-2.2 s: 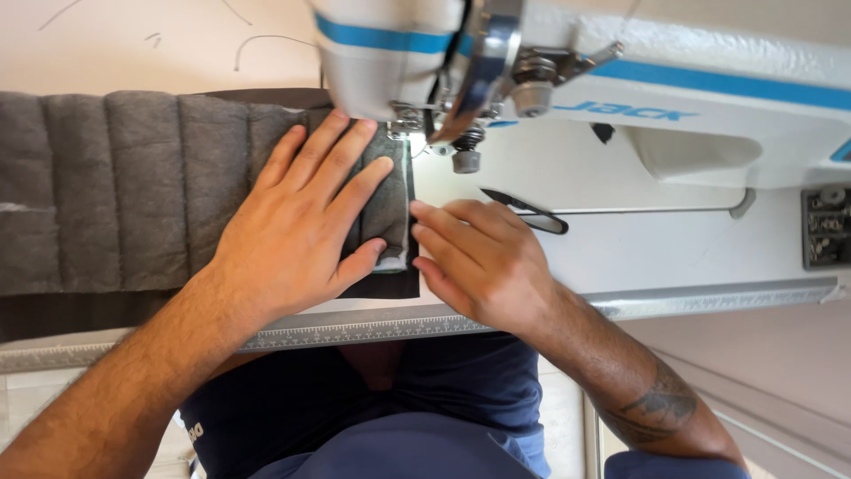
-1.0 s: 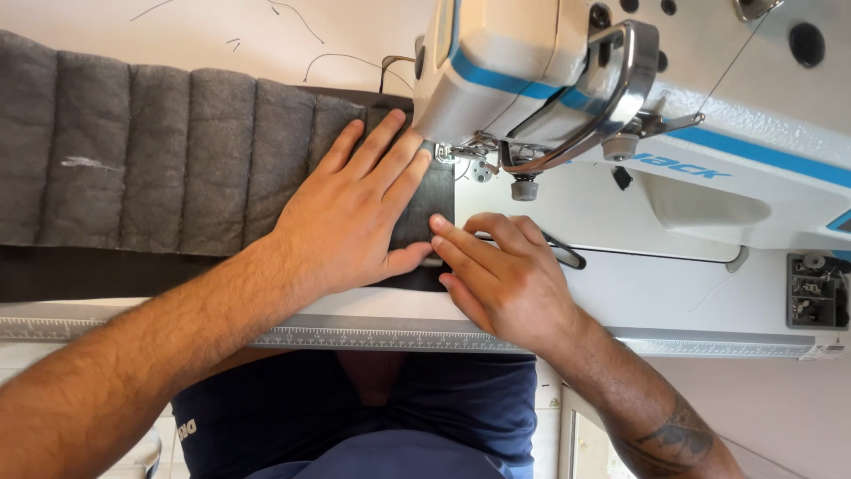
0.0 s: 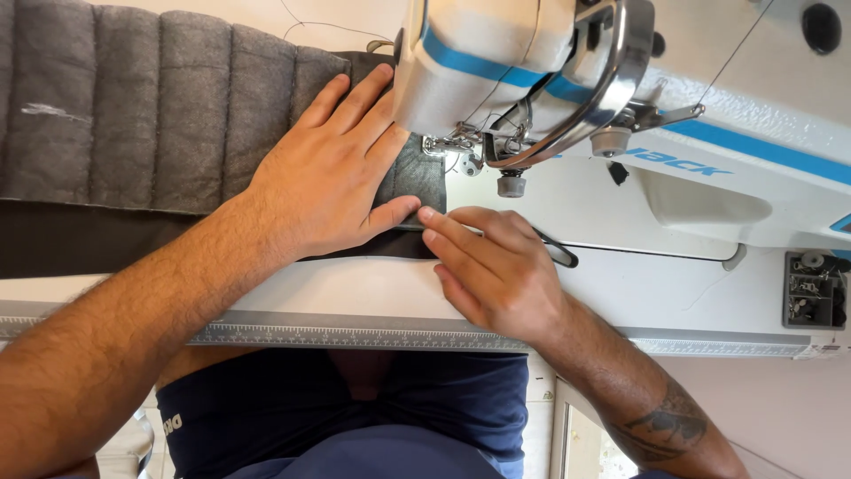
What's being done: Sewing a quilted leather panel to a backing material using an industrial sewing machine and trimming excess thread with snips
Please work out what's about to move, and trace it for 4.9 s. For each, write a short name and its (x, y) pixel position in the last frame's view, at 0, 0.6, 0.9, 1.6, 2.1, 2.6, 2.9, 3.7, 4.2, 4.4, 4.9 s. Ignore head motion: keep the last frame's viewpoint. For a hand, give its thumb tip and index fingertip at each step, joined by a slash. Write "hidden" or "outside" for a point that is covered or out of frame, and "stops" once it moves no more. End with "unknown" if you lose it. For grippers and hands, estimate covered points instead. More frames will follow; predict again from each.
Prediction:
grey quilted panel: (140, 113) (135, 101) (136, 90) (92, 91) outside outside (37, 69) (39, 46) (86, 74) (93, 81) (91, 81)
black backing sheet: (113, 237) (96, 231) (91, 213) outside hidden hidden outside (40, 213) stops
left hand: (418, 205)/(411, 110) (408, 194)/(415, 102) (412, 181)/(419, 87) (412, 198)/(413, 107) (415, 178)/(412, 89) (209, 216)/(109, 117) (4, 177)/outside (258, 161)/(280, 160) (322, 184)/(313, 189) (320, 188)/(309, 193) (384, 177)/(371, 188)
right hand: (441, 263)/(432, 237) (431, 258)/(423, 232) (465, 253)/(474, 211) (465, 234)/(490, 189) (454, 239)/(453, 217) (438, 263)/(435, 250) (409, 304)/(394, 272) (411, 313)/(401, 283) (412, 298)/(403, 263) (419, 289)/(410, 262) (421, 269)/(408, 238)

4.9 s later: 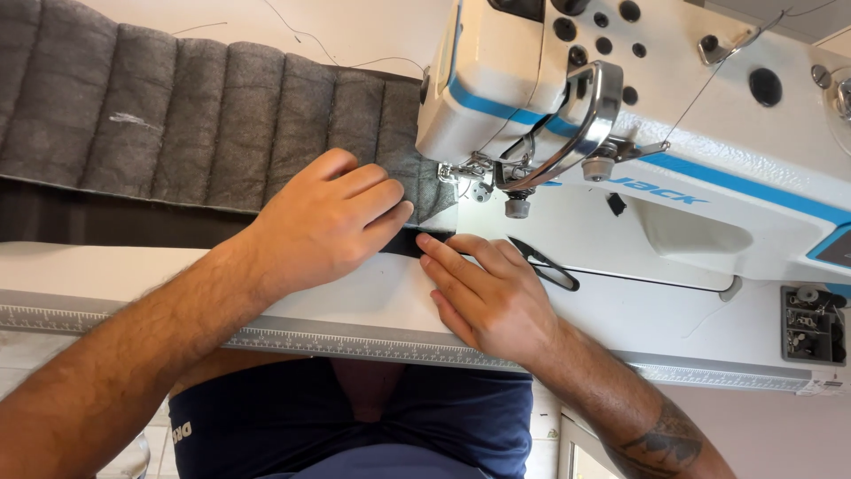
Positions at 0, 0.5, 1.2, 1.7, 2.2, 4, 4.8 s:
grey quilted panel: (173, 120) (182, 120) (187, 121) (186, 124) (207, 141) (181, 82) (211, 99)
black backing sheet: (153, 224) (162, 218) (164, 220) (162, 224) (195, 230) (241, 174) (188, 165)
left hand: (404, 204)/(392, 214) (404, 207)/(391, 218) (405, 207)/(392, 221) (412, 220)/(390, 229) (300, 84)/(250, 50) unknown
right hand: (433, 288)/(422, 259) (430, 282)/(425, 249) (445, 281)/(444, 272) (433, 274)/(434, 242) (436, 278)/(437, 247) (438, 262)/(441, 217) (468, 252)/(465, 238)

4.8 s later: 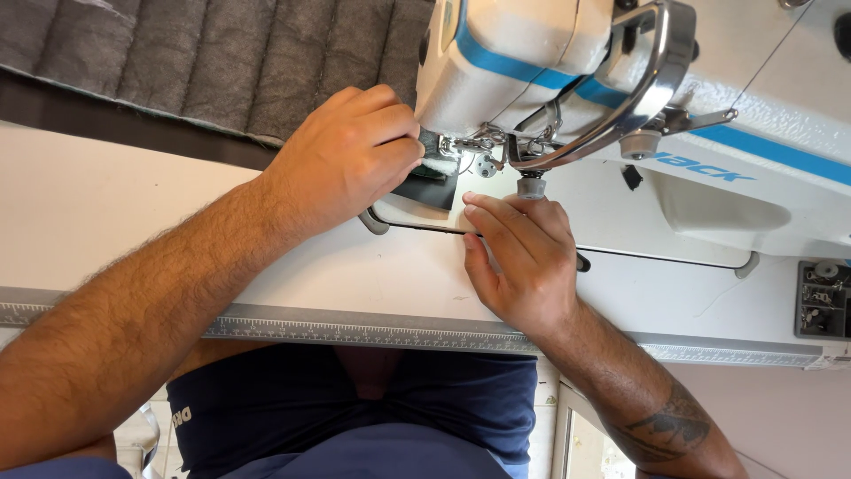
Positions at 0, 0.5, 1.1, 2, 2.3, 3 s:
grey quilted panel: (173, 53) (164, 52) (153, 40) outside outside outside
black backing sheet: (153, 133) (145, 131) (135, 125) (34, 98) stops
left hand: (419, 140)/(392, 162) (418, 148)/(394, 167) (421, 156)/(404, 170) (406, 148)/(397, 162) (405, 150)/(394, 163) (421, 170)/(404, 167)
right hand: (472, 229)/(469, 214) (447, 233)/(447, 199) (437, 235)/(439, 197) (484, 230)/(500, 194) stops

